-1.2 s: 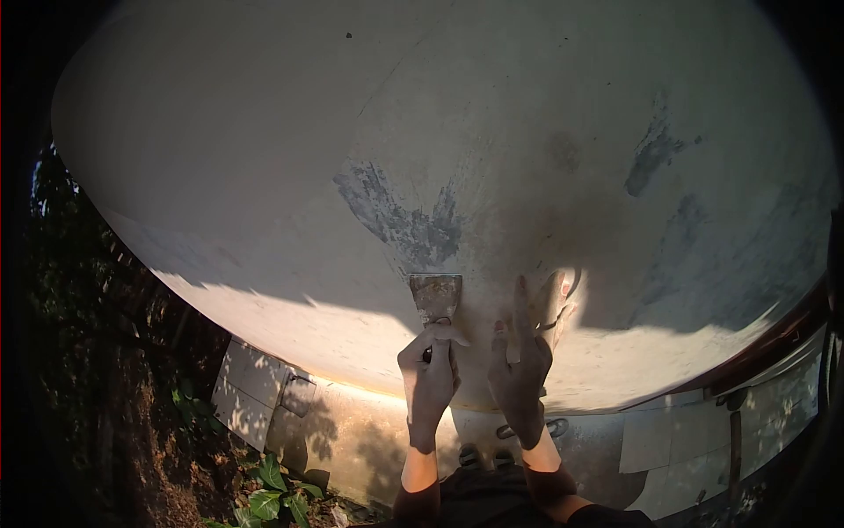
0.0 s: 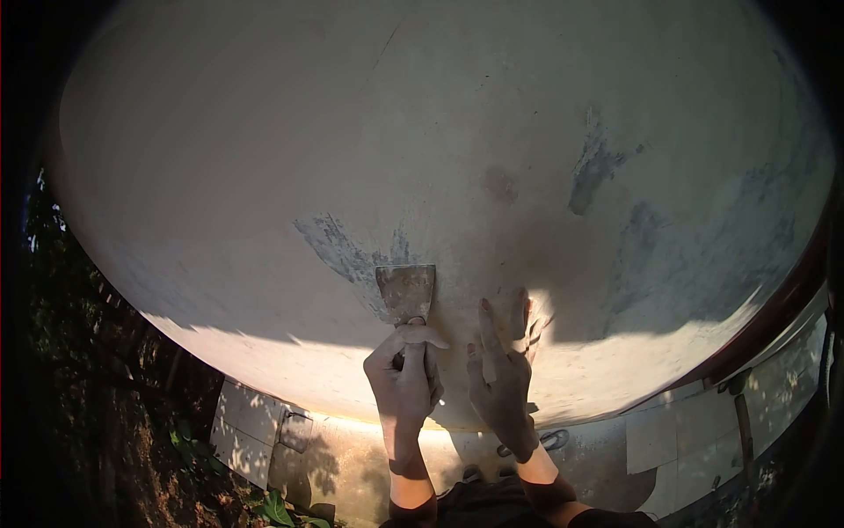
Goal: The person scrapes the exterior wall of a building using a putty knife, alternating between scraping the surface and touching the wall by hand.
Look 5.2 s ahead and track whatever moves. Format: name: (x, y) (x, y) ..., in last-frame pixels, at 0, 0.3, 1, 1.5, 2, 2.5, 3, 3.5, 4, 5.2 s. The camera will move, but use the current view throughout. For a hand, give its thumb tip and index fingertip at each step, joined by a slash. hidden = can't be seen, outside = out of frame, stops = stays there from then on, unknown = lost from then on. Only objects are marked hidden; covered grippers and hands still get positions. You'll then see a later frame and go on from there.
metal putty knife: (407, 301) (417, 328) (426, 309) (423, 318) (432, 326) (432, 307) (430, 315) (446, 298) (468, 257) (490, 234)
left hand: (417, 328)/(440, 340) (428, 350)/(448, 363) (432, 336)/(454, 347) (430, 345)/(452, 354) (437, 353)/(456, 365) (433, 334)/(449, 341) (430, 341)/(450, 345) (448, 324)/(467, 332) (475, 290)/(503, 308) (495, 273)/(522, 294)
right hand: (473, 351)/(485, 301) (481, 351)/(505, 300) (484, 348)/(498, 313) (495, 346)/(515, 298) (502, 350)/(524, 300) (495, 354)/(507, 302) (493, 349)/(510, 302) (505, 336)/(546, 294) (532, 335)/(569, 296) (530, 345)/(565, 304)

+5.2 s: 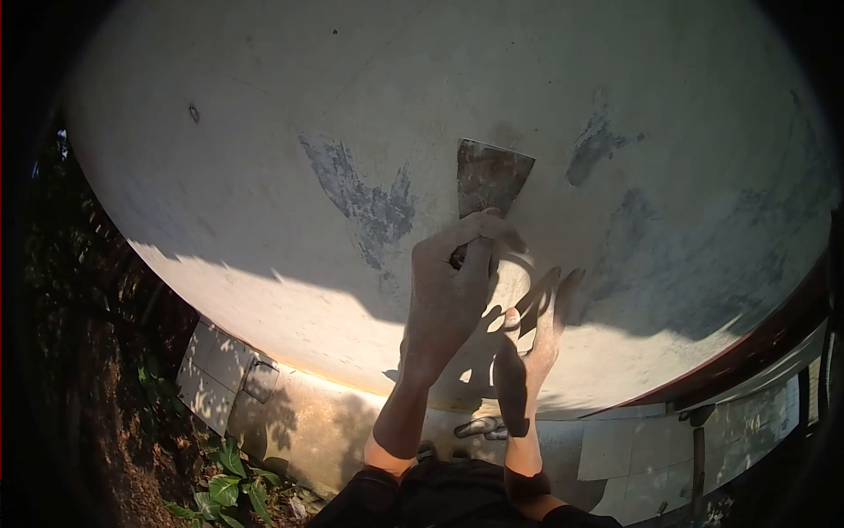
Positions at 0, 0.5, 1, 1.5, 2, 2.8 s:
metal putty knife: (489, 187) (472, 182) (490, 212) (475, 266) (486, 271) (473, 264)
left hand: (487, 224)/(510, 250) (471, 227)/(497, 242) (486, 251)/(510, 262) (474, 290)/(497, 299) (488, 287)/(508, 309) (475, 295)/(499, 301)
right hand: (508, 311)/(548, 279) (511, 319)/(535, 295) (502, 357)/(499, 345) (539, 328)/(569, 301) (547, 331)/(584, 302) (553, 333)/(586, 303)

